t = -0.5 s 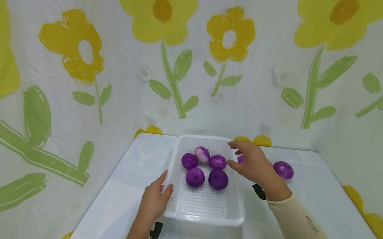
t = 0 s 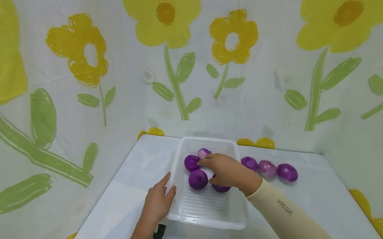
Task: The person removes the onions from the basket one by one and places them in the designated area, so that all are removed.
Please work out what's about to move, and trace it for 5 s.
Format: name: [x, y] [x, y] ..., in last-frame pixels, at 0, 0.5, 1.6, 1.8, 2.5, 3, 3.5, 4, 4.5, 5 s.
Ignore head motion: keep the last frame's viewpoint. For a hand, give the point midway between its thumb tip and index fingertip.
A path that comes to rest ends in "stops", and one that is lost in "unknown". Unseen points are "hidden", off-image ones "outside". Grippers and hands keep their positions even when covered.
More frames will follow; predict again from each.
purple onion: [198, 179] [196, 180] [198, 185] [196, 185] [195, 186] [195, 188] [193, 191] [191, 190] [197, 185] [226, 180]
right hand: [203, 174] [198, 179] [198, 187] [197, 187] [195, 187] [195, 189] [193, 192] [193, 190] [199, 186] [230, 181]

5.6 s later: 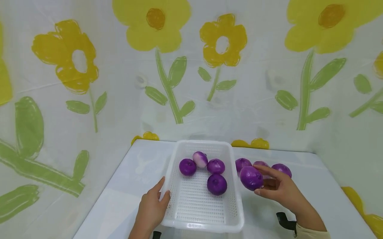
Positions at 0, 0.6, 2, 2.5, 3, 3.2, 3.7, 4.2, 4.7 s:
purple onion: [251, 178] [250, 180] [246, 184] stops
right hand: [254, 179] [251, 182] [246, 185] [247, 185] [249, 186] [252, 187] [251, 178] [230, 165] [212, 174]

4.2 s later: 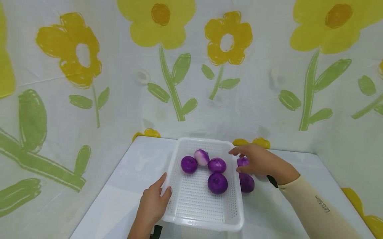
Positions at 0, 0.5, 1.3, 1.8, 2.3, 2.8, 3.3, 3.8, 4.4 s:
dark purple onion: [218, 183] [218, 183] [217, 184] [216, 190] [212, 199] [213, 206] [236, 213] [260, 206] [271, 190]
right hand: [232, 164] [213, 173] [215, 184] [213, 191] [211, 198] [211, 203] [237, 208] [262, 202] [277, 189]

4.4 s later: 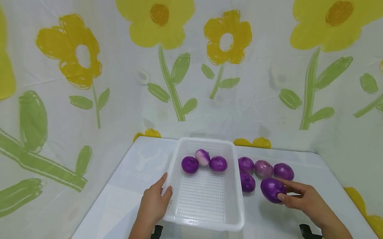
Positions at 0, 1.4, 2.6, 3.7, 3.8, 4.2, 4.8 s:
right hand: [278, 189] [271, 187] [270, 187] [273, 190] [275, 191] [282, 189] [256, 164]

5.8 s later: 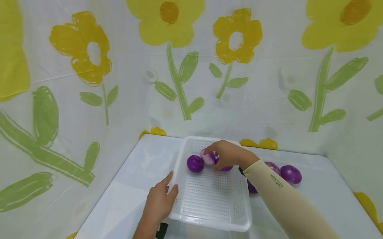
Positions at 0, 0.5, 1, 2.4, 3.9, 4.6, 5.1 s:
purple onion: [195, 163] [195, 164] [194, 167] [196, 176] [270, 195] [298, 193] [300, 195]
right hand: [208, 163] [198, 167] [195, 170] [196, 178] [272, 196] [300, 194] [302, 197]

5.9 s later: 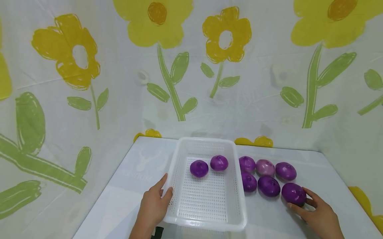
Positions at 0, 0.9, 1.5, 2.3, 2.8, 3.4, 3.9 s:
right hand: [297, 200] [295, 201] [297, 199] [290, 188] [247, 165] [197, 164] [191, 168]

